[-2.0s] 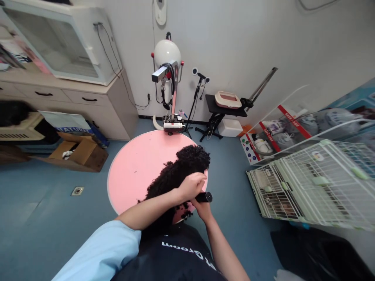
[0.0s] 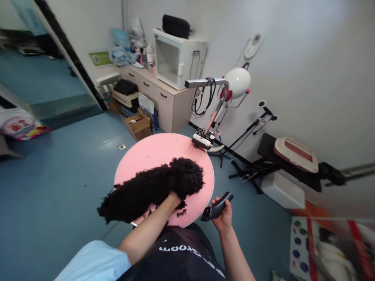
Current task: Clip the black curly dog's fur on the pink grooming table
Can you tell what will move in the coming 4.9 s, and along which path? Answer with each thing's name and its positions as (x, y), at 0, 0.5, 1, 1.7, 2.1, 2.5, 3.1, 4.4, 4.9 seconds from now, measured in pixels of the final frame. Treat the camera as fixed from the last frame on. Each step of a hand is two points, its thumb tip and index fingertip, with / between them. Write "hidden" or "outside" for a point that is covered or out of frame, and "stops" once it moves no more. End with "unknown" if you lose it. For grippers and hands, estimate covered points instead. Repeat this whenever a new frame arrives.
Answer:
black electric hair clipper: (217, 208) (220, 198) (204, 201) (194, 190) (191, 187) (186, 188) (185, 175) (190, 165) (192, 172)
black curly dog: hidden (156, 195) (161, 209) (162, 199) (157, 197) (153, 199) (154, 201) (151, 196) (149, 197)
right hand: (226, 197)/(217, 199) (222, 187)/(216, 191) (206, 196)/(199, 198) (184, 200)/(183, 187) (178, 198)/(178, 186) (173, 199)/(174, 184) (170, 191)/(171, 179) (178, 175)/(178, 168) (182, 183)/(182, 173)

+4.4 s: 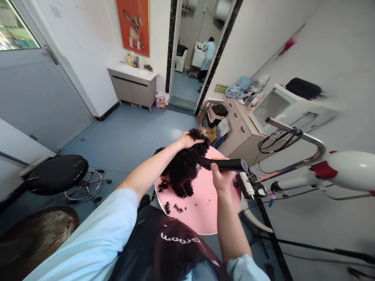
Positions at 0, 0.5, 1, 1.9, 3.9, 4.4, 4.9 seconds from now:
black electric hair clipper: (224, 165) (221, 170) (200, 165) (202, 167) (187, 184) (186, 185) (184, 177)
black curly dog: (184, 164) (183, 163) (183, 162) (182, 162) (178, 166) (176, 164) (177, 160)
left hand: (202, 141)/(206, 136) (200, 139)/(202, 135) (199, 138)/(200, 135) (194, 138)/(195, 135) (197, 168)/(198, 161) (191, 171)/(198, 162) (189, 166)/(192, 167)
right hand: (212, 162)/(214, 161) (210, 167)/(215, 164) (188, 168)/(191, 167) (193, 173)/(195, 167) (180, 182)/(184, 177) (178, 180)/(183, 176) unknown

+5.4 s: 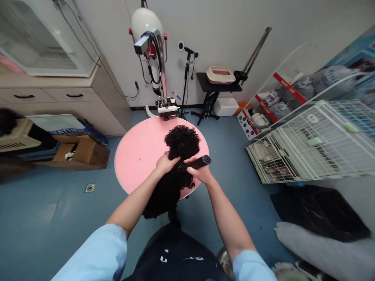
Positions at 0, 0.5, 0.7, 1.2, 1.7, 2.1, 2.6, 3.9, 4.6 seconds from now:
black electric hair clipper: (196, 163) (200, 171) (193, 178) (187, 171) (192, 167) (181, 172) (192, 173) (184, 176) (179, 183)
black curly dog: (174, 173) (173, 173) (173, 173) (171, 162) (174, 158) (168, 158) (168, 160) (166, 159) (167, 163)
left hand: (178, 157)/(175, 154) (179, 157)/(175, 153) (179, 156)/(173, 151) (172, 165)/(161, 152) (173, 155)/(164, 150) (168, 151)/(161, 147) (169, 149)/(160, 149) (166, 155)/(155, 152) (167, 161)/(153, 151)
right hand: (190, 170)/(189, 164) (190, 176)/(189, 170) (187, 182)/(186, 175) (180, 175)/(180, 169) (186, 173)/(184, 167) (181, 177)/(179, 175) (184, 177)/(185, 171) (175, 185)/(175, 178) (178, 185)/(176, 179)

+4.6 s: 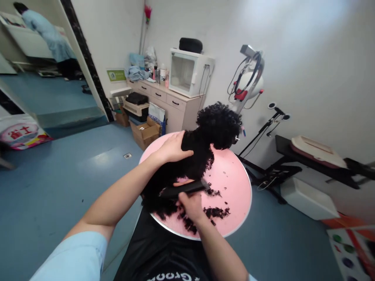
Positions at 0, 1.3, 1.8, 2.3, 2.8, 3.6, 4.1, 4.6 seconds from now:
black electric hair clipper: (185, 189) (213, 164) (205, 173) (212, 179) (218, 188) (222, 183) (263, 200) (265, 183)
black curly dog: (190, 160) (188, 156) (188, 156) (190, 155) (187, 155) (178, 158) (185, 159) (199, 176)
left hand: (195, 150)/(190, 133) (204, 137)/(192, 136) (205, 134)/(191, 136) (205, 134)/(192, 137) (205, 134)/(193, 134) (194, 169)/(197, 169) (209, 168)/(209, 166) (206, 207)/(207, 196)
right hand: (181, 188)/(185, 181) (201, 165)/(206, 158) (199, 173)/(202, 167) (201, 178)/(206, 170) (200, 186)/(206, 176) (220, 182)/(219, 177) (273, 203)/(263, 196) (251, 180)/(250, 185)

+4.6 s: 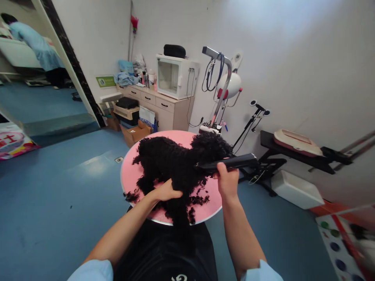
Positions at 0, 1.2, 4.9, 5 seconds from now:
black electric hair clipper: (227, 163) (206, 154) (212, 149) (200, 153)
black curly dog: (176, 165) (172, 156) (168, 152) (168, 152)
left hand: (181, 193)/(184, 183) (184, 178)/(185, 168) (168, 169)/(174, 173) (171, 170)/(174, 171)
right hand: (215, 162)/(217, 167) (197, 158)/(198, 155) (202, 148)/(202, 150) (192, 154)/(192, 154)

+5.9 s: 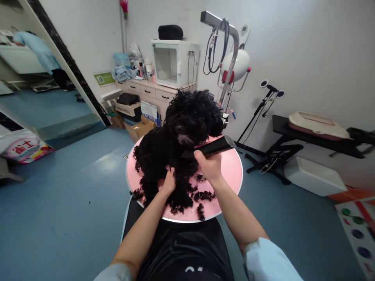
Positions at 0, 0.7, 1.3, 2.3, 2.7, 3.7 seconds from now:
black electric hair clipper: (209, 148) (191, 157) (208, 154) (214, 151) (217, 149) (209, 148)
left hand: (177, 166)/(179, 170) (175, 168)/(176, 177) (175, 167)/(174, 175) (172, 165)/(173, 171) unknown
right hand: (196, 151)/(197, 151) (181, 166)/(183, 165) (201, 158)/(204, 152) (205, 153)/(209, 149) (210, 148)/(211, 147) (203, 145)/(200, 149)

